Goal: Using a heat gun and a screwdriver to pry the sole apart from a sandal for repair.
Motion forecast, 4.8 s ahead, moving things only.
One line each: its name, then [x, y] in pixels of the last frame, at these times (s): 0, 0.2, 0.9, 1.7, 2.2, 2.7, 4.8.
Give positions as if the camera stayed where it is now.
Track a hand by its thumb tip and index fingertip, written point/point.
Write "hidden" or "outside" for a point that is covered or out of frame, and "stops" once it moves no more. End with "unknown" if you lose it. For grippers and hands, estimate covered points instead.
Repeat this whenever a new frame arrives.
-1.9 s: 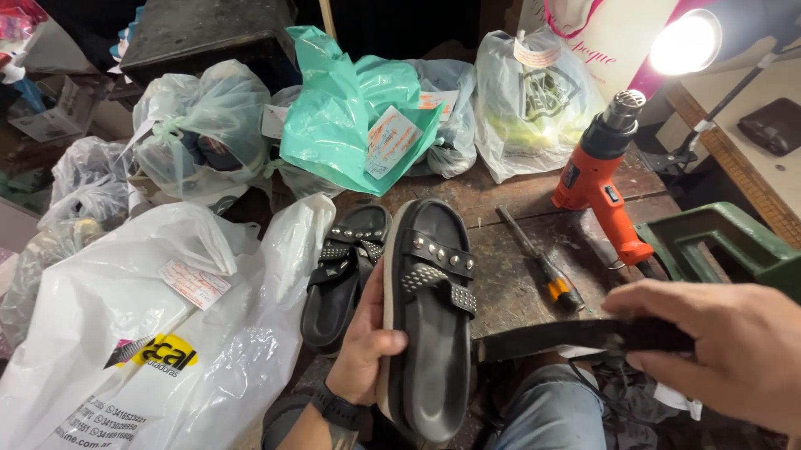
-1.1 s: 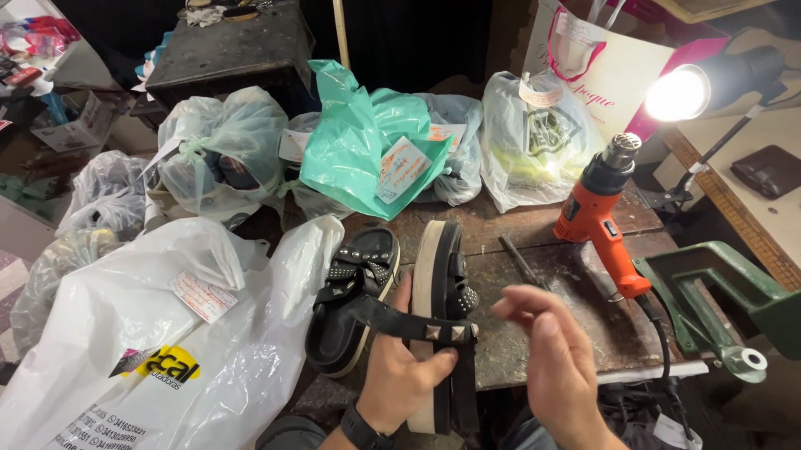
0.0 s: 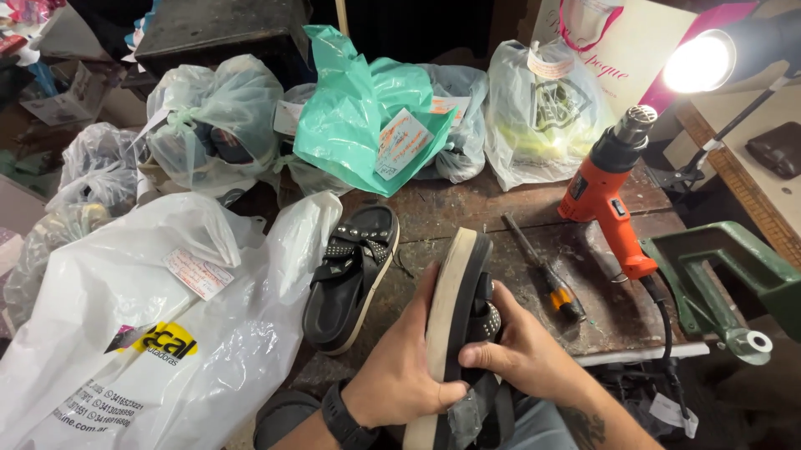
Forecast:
black studded sandal: [468, 335] [465, 338] [465, 350] [481, 306] [504, 315] [509, 318] hidden
black and cream sandal sole: [444, 331] [442, 334] [447, 337] [488, 257] [497, 285] [491, 298] hidden
left hand: [464, 383]/[434, 256] [460, 378]/[430, 264] [459, 381]/[437, 282] [453, 296]/[470, 234] [473, 319]/[485, 281] [480, 364]/[498, 253] [433, 444]/[465, 392]
right hand: [460, 353]/[459, 291] [462, 337]/[463, 316] [472, 347]/[494, 339] [476, 295]/[493, 314] [509, 334]/[513, 322] [497, 345]/[529, 350] unknown

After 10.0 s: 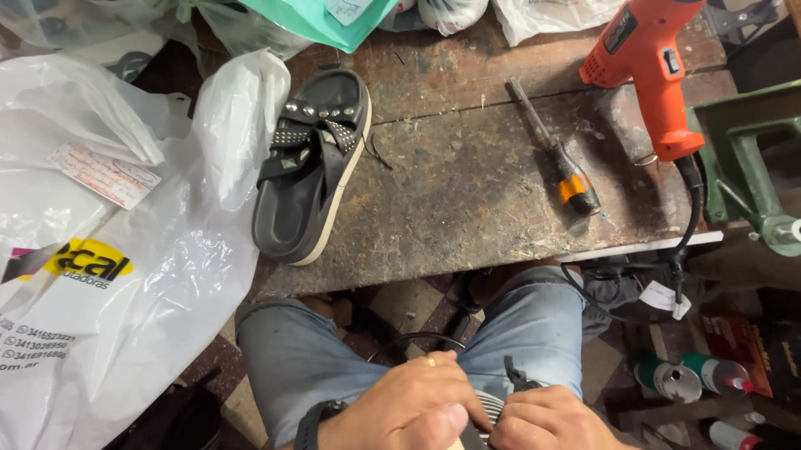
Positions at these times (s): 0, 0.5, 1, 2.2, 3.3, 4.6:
black studded sandal: [482, 437] [568, 424] [471, 428] [551, 417] [480, 298] [483, 284]
black and cream sandal sole: hidden hidden [442, 426] [432, 382] [437, 283] [450, 295]
left hand: [455, 419]/[482, 430] [417, 408]/[433, 421] outside/[484, 331] [436, 419]/[453, 444] [463, 320]/[431, 173] [489, 268]/[473, 161]
right hand: [494, 441]/[506, 442] [481, 412]/[477, 405] outside/[477, 411] outside [438, 383]/[501, 195] [467, 315]/[502, 239]

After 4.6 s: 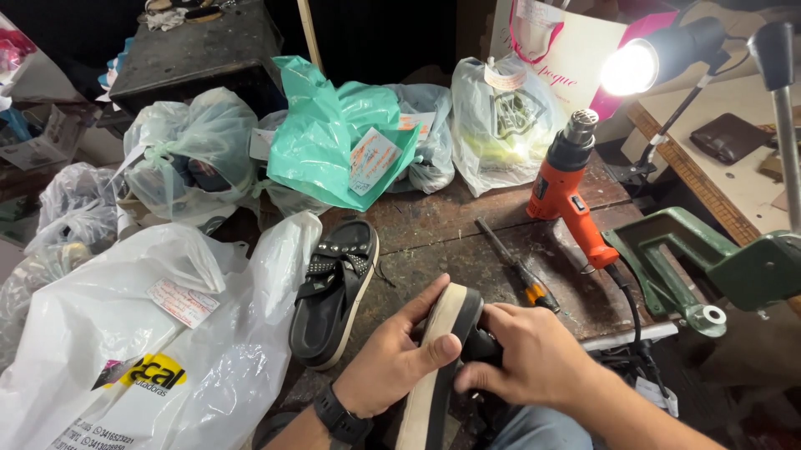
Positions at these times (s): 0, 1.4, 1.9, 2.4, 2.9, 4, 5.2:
black studded sandal: [461, 363] [491, 349] [493, 326] [524, 311] [455, 309] [456, 282] [403, 300]
black and cream sandal sole: [436, 369] [430, 377] [427, 310] [426, 291] [401, 238] stops
left hand: [454, 340]/[446, 277] [471, 326]/[466, 271] [411, 229]/[414, 220] [427, 220]/[406, 191] [437, 333]/[413, 278] [459, 328]/[425, 261] [370, 310]/[426, 291]
right hand: [451, 387]/[476, 332] [490, 340]/[530, 345] [515, 290]/[514, 289] [556, 237]/[538, 226] [522, 257]/[478, 252] [500, 259]/[481, 250] [517, 237]/[510, 238]

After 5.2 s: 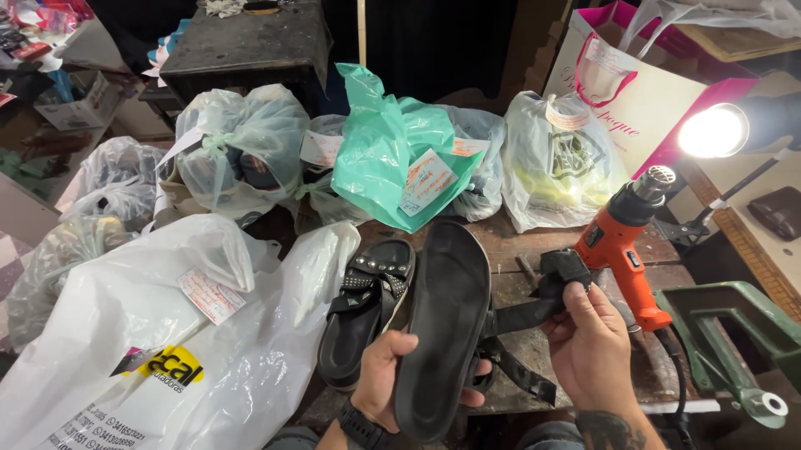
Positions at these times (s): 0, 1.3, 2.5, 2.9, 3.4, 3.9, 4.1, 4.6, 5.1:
black studded sandal: [444, 331] [514, 331] [497, 342] [500, 339] [496, 321] [494, 321] [509, 321] [499, 321] [492, 301]
left hand: [414, 339]/[472, 328] [490, 339]/[481, 327] [472, 317]/[458, 291] [474, 298]/[468, 298] [464, 270]/[464, 279] [458, 260]/[459, 265] [465, 269]/[464, 268] [455, 273]/[466, 275] [439, 250]/[435, 251]
right hand: [572, 285]/[564, 284] [633, 272]/[604, 261] [520, 296]/[548, 259] [536, 297]/[551, 269] [549, 304]/[550, 283] [559, 326]/[561, 328] [570, 304]/[541, 292] [550, 351]/[524, 295] [598, 336]/[581, 318]

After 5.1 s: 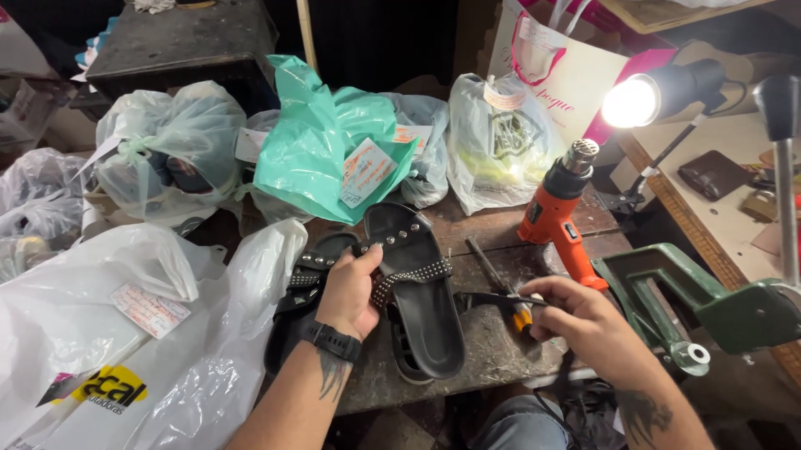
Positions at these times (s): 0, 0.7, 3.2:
black studded sandal: [417, 290] [437, 298] [468, 273]
black and orange screwdriver: [507, 294] [507, 294] [544, 321]
left hand: [378, 243]/[377, 245] [405, 261]/[412, 258] [360, 427]/[359, 394]
right hand: [535, 312]/[520, 297] [444, 365]/[468, 280] [553, 351]/[562, 317]

